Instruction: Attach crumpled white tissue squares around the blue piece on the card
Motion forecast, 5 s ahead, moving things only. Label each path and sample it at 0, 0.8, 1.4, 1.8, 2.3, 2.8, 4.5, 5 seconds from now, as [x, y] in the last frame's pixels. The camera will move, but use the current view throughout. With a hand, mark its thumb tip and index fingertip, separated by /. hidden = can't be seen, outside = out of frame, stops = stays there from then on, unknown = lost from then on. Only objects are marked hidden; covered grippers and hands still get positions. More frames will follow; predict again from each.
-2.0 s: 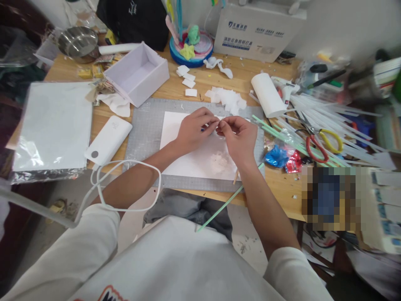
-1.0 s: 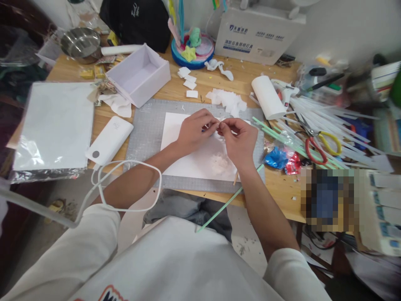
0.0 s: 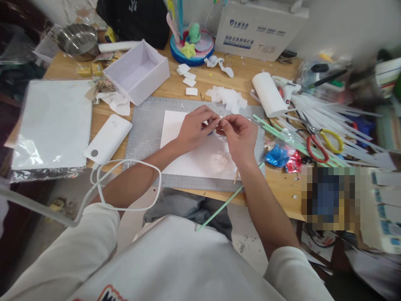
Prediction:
small stack of white tissue squares: [221, 118] [222, 118] [222, 120] [222, 119] [222, 119] [215, 108] [209, 108] [211, 107]
left hand: [217, 121]/[219, 123] [217, 122]/[220, 124] [218, 123]/[220, 124] [219, 121]/[220, 124] [218, 118]/[217, 124] [212, 107]/[209, 114] [208, 111]/[210, 100] [211, 110]/[212, 108]
right hand: [220, 119]/[221, 124] [222, 119]/[222, 122] [221, 120]/[223, 123] [221, 122]/[225, 124] [223, 122]/[227, 124] [238, 116]/[240, 121] unknown

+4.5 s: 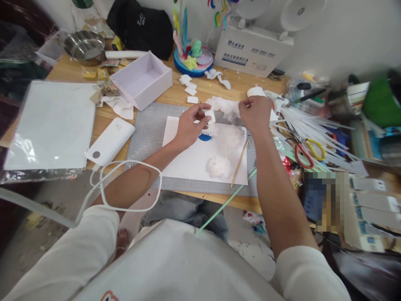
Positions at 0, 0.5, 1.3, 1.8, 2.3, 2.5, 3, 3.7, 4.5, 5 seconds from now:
small stack of white tissue squares: [210, 115] [212, 115] [211, 113] [211, 115] [212, 116] [211, 115] [212, 116] [212, 116] [220, 124] [220, 128]
thin white tissue square: hidden [239, 114] [239, 111] [239, 110] [237, 107] [238, 101] [237, 104] [235, 111] hidden hidden
left hand: [209, 118]/[211, 108] [212, 117]/[212, 116] [214, 112]/[207, 116] [215, 113]/[208, 117] [214, 115]/[208, 119] [214, 115]/[208, 119] [215, 115]/[209, 119] [217, 117]/[209, 119] [220, 126]/[216, 126] [220, 129]/[218, 129]

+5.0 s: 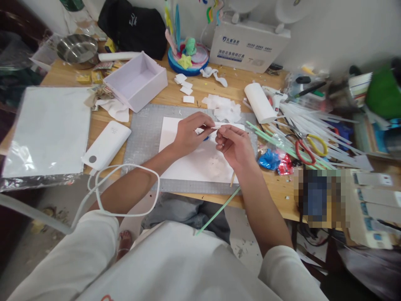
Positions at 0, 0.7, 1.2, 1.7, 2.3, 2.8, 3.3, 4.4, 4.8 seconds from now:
small stack of white tissue squares: [216, 127] [215, 120] [219, 124] [211, 116] [209, 110] [216, 119] [219, 122] stops
thin white tissue square: hidden hidden [219, 126] [219, 127] [229, 107] [230, 110] hidden hidden hidden
left hand: [216, 128]/[214, 129] [216, 120]/[213, 122] [216, 125]/[217, 123] [210, 113]/[207, 113] [208, 111]/[205, 111] [215, 122]/[215, 117] [217, 124]/[218, 120] [219, 122]/[219, 124] [223, 125]/[220, 125]
right hand: [219, 130]/[221, 132] [218, 130]/[220, 132] [219, 125]/[219, 130] [219, 127]/[221, 129] [233, 105]/[236, 100] [220, 122]/[218, 124] [219, 125]/[219, 127] [221, 124]/[226, 116] [225, 122]/[226, 121]

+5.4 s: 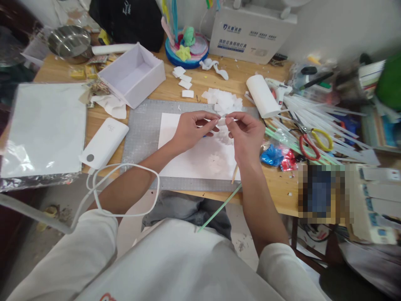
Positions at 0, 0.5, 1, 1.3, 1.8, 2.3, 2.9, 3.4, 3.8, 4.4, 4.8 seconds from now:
left hand: [225, 120]/[220, 122] [221, 120]/[219, 122] [216, 121]/[219, 121] stops
right hand: [226, 118]/[226, 118] [227, 118]/[232, 112] [218, 123]/[217, 121] [218, 122]/[216, 122] [218, 122]/[216, 122] stops

